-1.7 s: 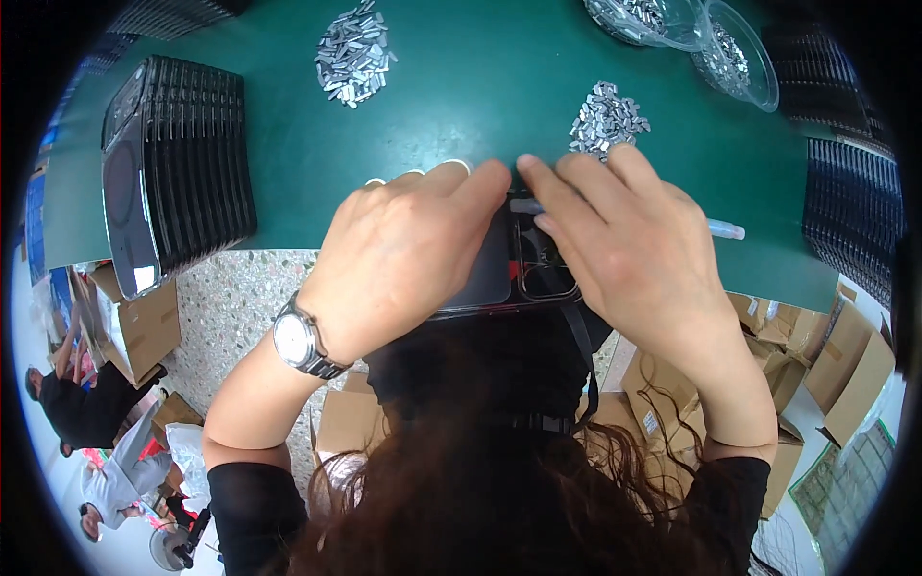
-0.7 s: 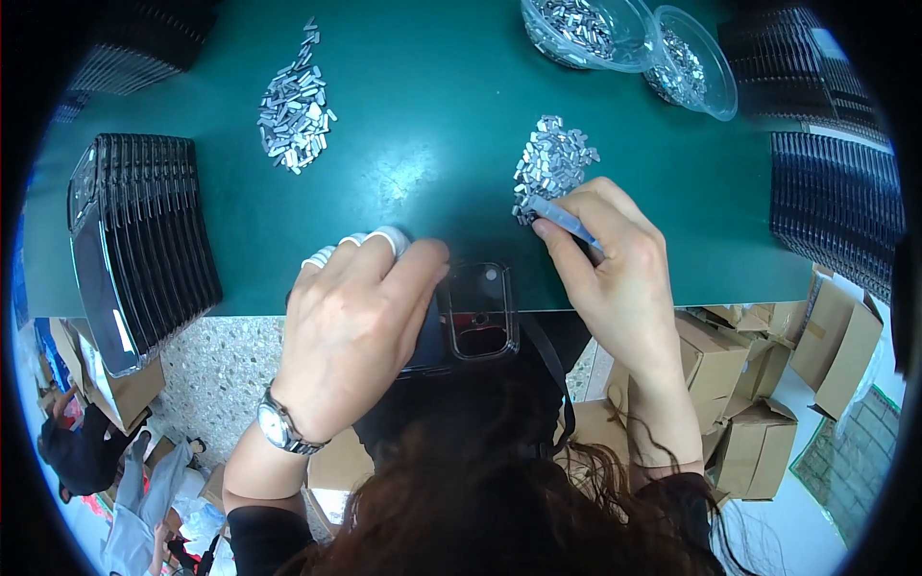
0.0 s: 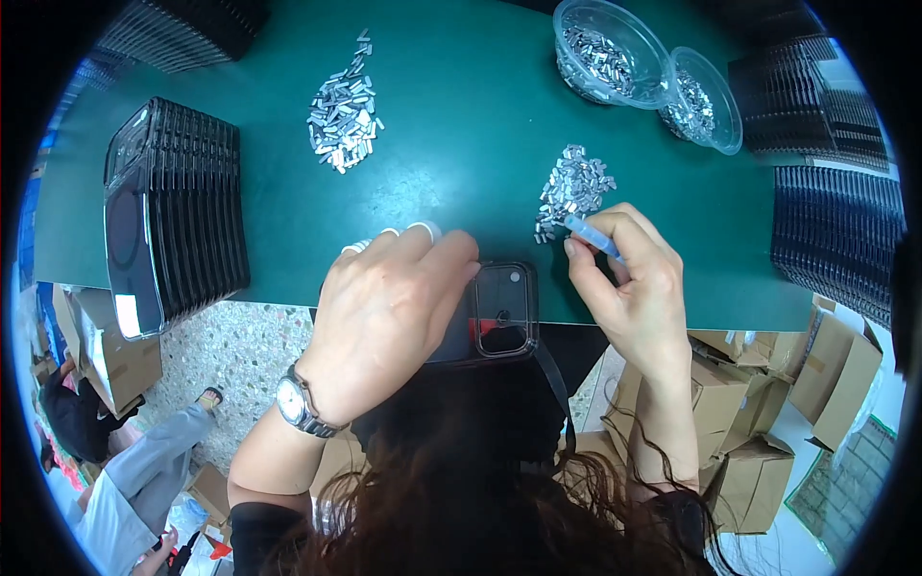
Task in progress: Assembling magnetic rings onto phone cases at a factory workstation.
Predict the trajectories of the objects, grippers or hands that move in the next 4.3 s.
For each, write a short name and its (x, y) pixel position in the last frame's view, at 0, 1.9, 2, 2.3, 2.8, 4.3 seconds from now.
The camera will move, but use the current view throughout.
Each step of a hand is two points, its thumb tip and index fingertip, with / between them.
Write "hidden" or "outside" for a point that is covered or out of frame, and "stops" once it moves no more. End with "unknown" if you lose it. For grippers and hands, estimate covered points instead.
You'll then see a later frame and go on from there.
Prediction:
clear phone case with magnetic ring: (454, 317) (451, 319) (453, 320) (448, 325) (453, 321) (119, 220)
light blue pen-like tool: (602, 242) (532, 264) (529, 262) (519, 265) (579, 273) (703, 227)
left hand: (456, 268)/(453, 263) (439, 267)/(445, 249) (441, 269)/(447, 251) (450, 273)/(450, 254) (465, 269)/(448, 259) (155, 207)/(98, 185)
right hand: (573, 247)/(581, 234) (513, 266)/(501, 245) (514, 266)/(502, 245) (506, 266)/(505, 250) (523, 281)/(508, 236) (686, 190)/(689, 155)

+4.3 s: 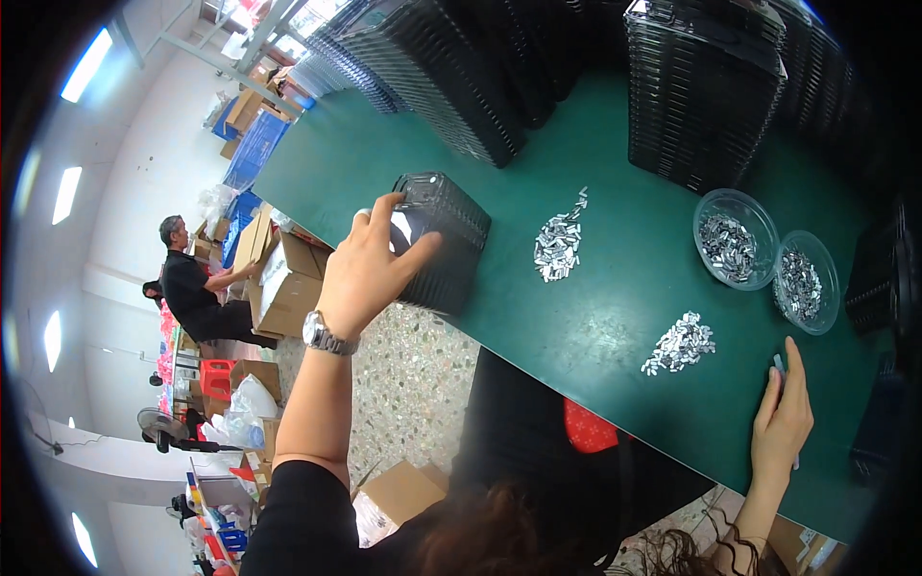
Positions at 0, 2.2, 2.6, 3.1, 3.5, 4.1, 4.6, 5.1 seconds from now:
light blue pen-like tool: (785, 408) (822, 459) hidden hidden hidden hidden (656, 426) (557, 456)
stack of clear dark phone cases: (879, 276) (885, 345) (815, 463) (814, 472) (783, 487) (621, 318) (595, 286) (576, 293)
clear phone case with magnetic ring: hidden hidden (835, 482) (838, 482) (814, 506) (624, 315) (595, 286) (548, 275)
left hand: (437, 240)/(397, 199) (596, 365)/(608, 323) (720, 474)/(748, 418) (791, 453)/(793, 392) (762, 459)/(774, 401) (544, 336)/(591, 312) (515, 226)/(509, 144) (650, 271)/(631, 170)
right hand: (781, 371)/(791, 339) (824, 397)/(867, 427) (718, 499)/(767, 520) (826, 522)/(842, 481) (769, 537)/(779, 496) (649, 348)/(663, 307) (636, 378)/(662, 318) (543, 433)/(549, 395)

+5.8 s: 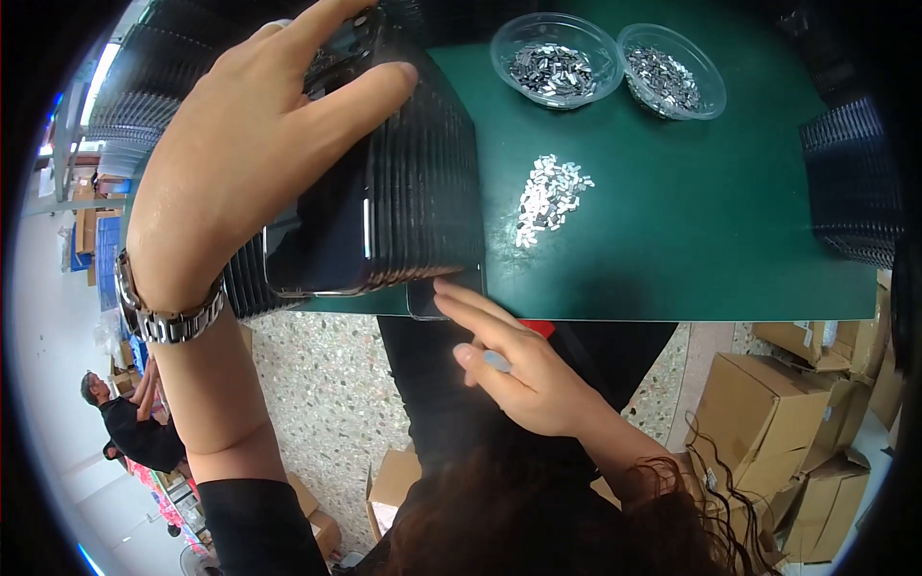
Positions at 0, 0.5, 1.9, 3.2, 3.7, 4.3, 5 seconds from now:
light blue pen-like tool: (497, 360) (598, 237) (609, 243) (533, 382) (536, 374) (536, 360) (559, 384)
stack of clear dark phone cases: (396, 176) (467, 199) stops
clear phone case with magnetic ring: (320, 166) (141, 386) (361, 366) (490, 411) (504, 416) (507, 404) (493, 416)
left hand: (389, 82)/(356, 5) (79, 298)/(130, 249) (284, 331)/(343, 297) (478, 371)/(481, 364) (496, 377)/(489, 372) (499, 367)/(502, 354) (492, 381)/(493, 369)
right hand: (460, 352)/(438, 301) (579, 232)/(579, 223) (584, 241)/(583, 224) (522, 383)/(511, 369) (527, 376)/(520, 359) (522, 363)/(523, 351) (524, 389)/(511, 359)

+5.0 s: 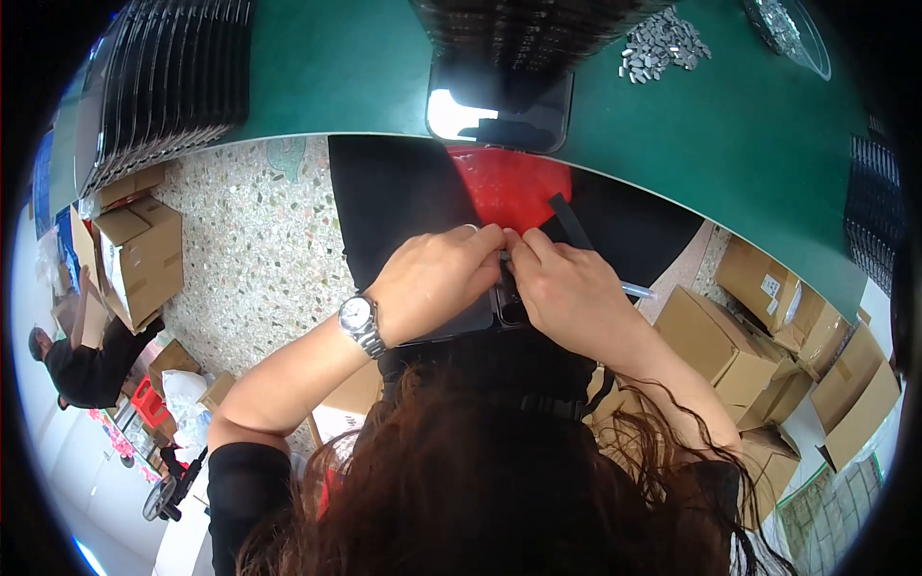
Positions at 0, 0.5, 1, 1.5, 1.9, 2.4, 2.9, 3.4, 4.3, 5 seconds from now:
light blue pen-like tool: (579, 275) (585, 267) (324, 124) (360, 57) (344, 127) (543, 261) (588, 255) (561, 250) hidden hidden
clear phone case with magnetic ring: (473, 305) (486, 292) (446, 275) (420, 276) (373, 262) (451, 305) (481, 285) (477, 266) hidden hidden
left hand: (490, 258)/(492, 242) (482, 251)/(489, 237) (451, 237)/(451, 238) (422, 235)/(428, 231) (366, 220)/(370, 210) (451, 249)/(462, 234) (495, 246)/(484, 237) (481, 227)/(469, 219) (481, 222)/(473, 212) (460, 214)/(456, 207)
right hand: (532, 275)/(518, 232) (524, 259)/(519, 239) (317, 128)/(322, 45) (358, 63)/(365, 39) (329, 117)/(334, 106) (496, 253)/(494, 245) (534, 249)/(534, 234) (500, 228)/(508, 227) (487, 218)/(494, 208) (471, 212)/(471, 200)

